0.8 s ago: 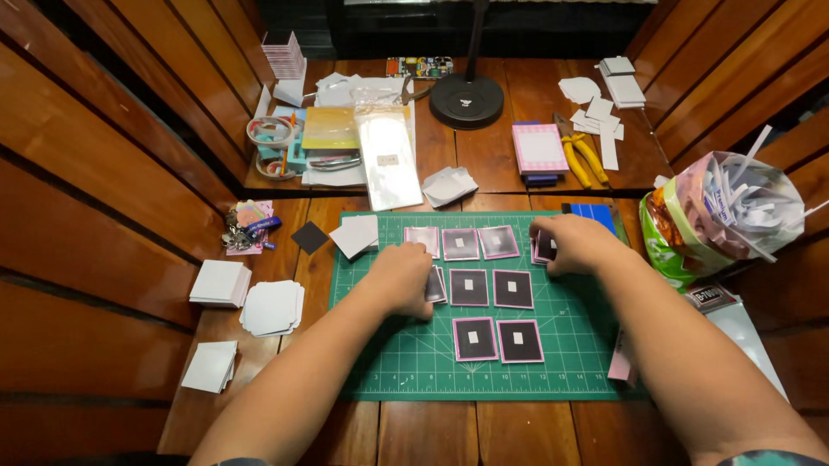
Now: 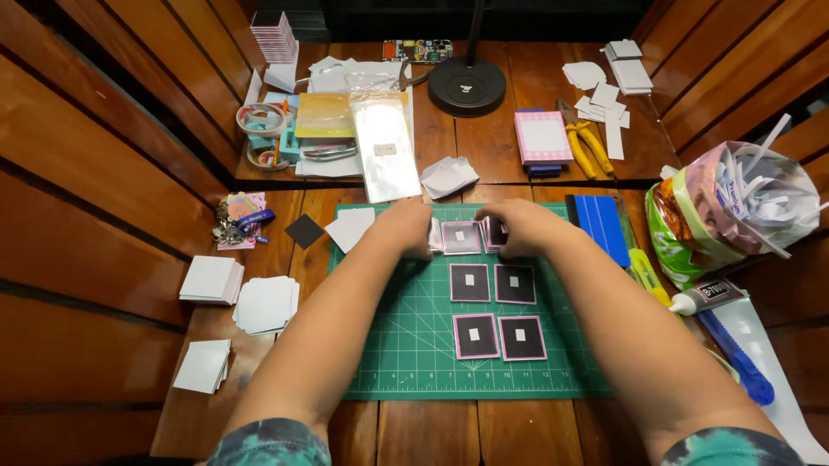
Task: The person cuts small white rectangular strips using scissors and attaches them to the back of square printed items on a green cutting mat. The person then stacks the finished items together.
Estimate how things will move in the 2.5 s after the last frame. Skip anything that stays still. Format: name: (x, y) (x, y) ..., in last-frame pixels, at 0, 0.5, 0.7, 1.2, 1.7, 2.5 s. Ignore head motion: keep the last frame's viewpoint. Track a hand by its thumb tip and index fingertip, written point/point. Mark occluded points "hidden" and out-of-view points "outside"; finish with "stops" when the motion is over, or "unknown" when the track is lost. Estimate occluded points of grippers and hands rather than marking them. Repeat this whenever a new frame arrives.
stack of pink-edged black squares: (429, 236) (435, 224) (469, 225) (474, 228) (480, 222) (470, 223)
left hand: (429, 259)/(423, 225) (440, 253)/(422, 220) (468, 258)/(459, 218) (468, 256)/(463, 220) (472, 248)/(470, 220) (468, 368)/(466, 327)
right hand: (504, 254)/(480, 220) (515, 246)/(496, 214) (511, 244)/(490, 209) (508, 245)/(481, 203) (511, 244)/(488, 203) (533, 371)/(513, 337)

